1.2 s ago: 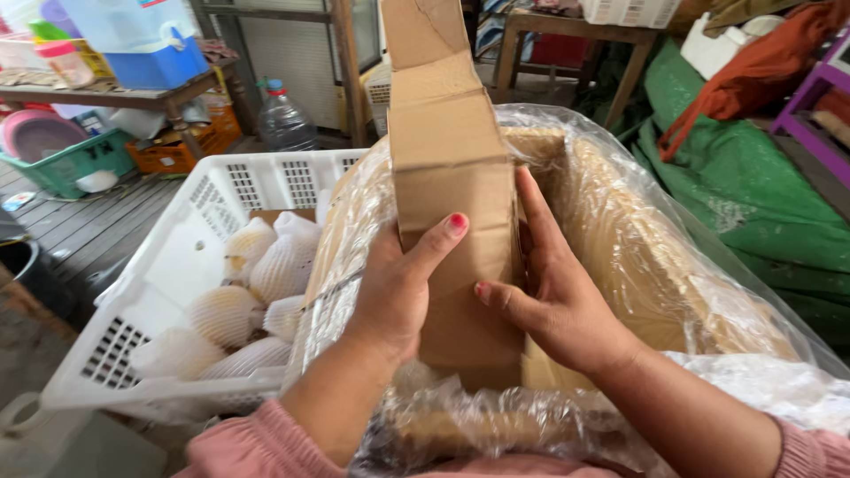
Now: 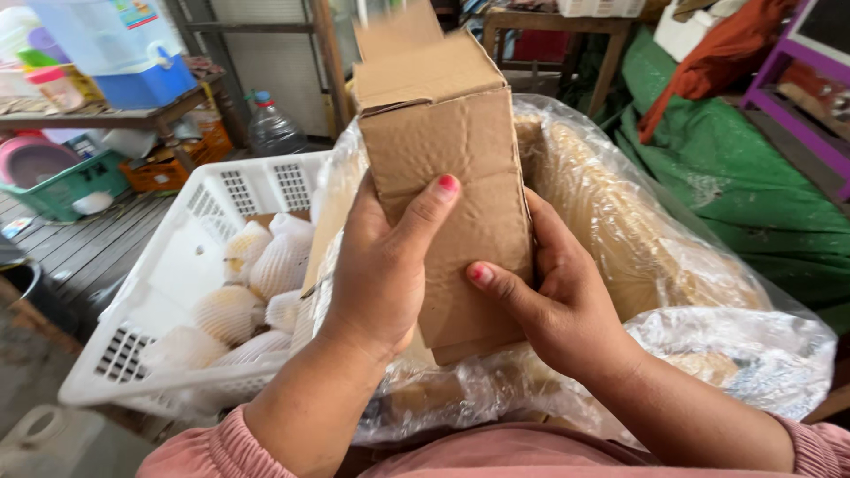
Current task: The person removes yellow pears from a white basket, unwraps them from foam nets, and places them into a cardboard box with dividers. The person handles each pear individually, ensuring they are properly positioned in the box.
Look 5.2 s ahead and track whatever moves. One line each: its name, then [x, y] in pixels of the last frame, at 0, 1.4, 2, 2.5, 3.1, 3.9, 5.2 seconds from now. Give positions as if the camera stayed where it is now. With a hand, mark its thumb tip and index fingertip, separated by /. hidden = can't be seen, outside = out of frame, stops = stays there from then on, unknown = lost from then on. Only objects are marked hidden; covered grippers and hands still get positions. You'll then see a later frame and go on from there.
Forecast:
flat cardboard sheet: [495, 277] [495, 277] [495, 277] [492, 257] [206, 203] hidden hidden
yellow pear in white foam net: hidden hidden hidden hidden [542, 269] hidden [521, 276]
left hand: [442, 184]/[435, 139] [305, 212]/[306, 182] [453, 261]/[431, 246] [456, 225]/[439, 218] [242, 175]/[242, 166] [167, 355]/[157, 346] [461, 287]/[457, 288]
right hand: [478, 269]/[493, 186] [477, 223]/[467, 261] [514, 246]/[547, 229] [512, 226]/[525, 235] [484, 247]/[496, 237] [473, 287]/[482, 262] [523, 288]/[513, 263]

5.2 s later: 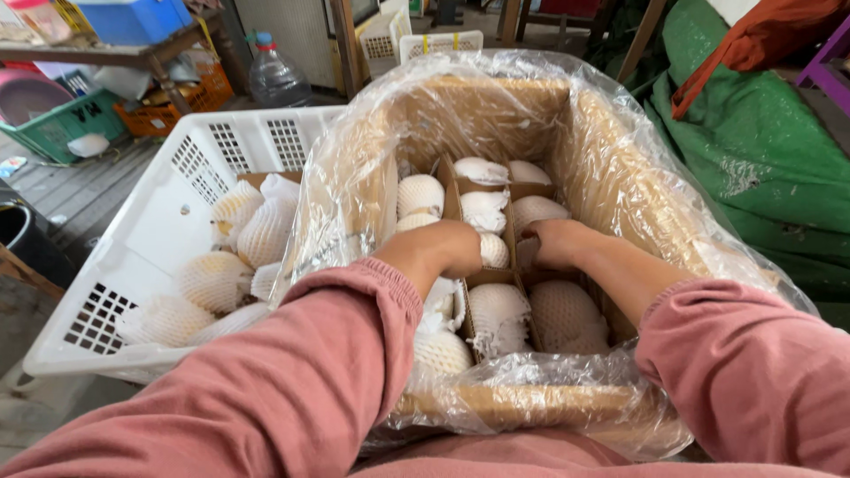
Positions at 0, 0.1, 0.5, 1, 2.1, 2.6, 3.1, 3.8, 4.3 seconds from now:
yellow pear in white foam net: [531, 252] [529, 253] [532, 252] [540, 239] [527, 174] [546, 167] [507, 182] [521, 187] [523, 184]
left hand: [466, 262]/[461, 262] [469, 265]/[462, 264] [468, 264]/[464, 262] [480, 229]/[480, 212] [543, 204]/[500, 110] [528, 173]/[503, 154] [447, 155]/[460, 157] [507, 189]/[487, 162] [480, 176]/[481, 167]
right hand: [533, 266]/[524, 237] [526, 266]/[523, 236] [527, 272]/[541, 228] [528, 261]/[532, 221] [600, 115]/[504, 150] [590, 130]/[531, 142] [557, 137]/[501, 163] [523, 189]/[513, 179] [529, 176]/[516, 176]

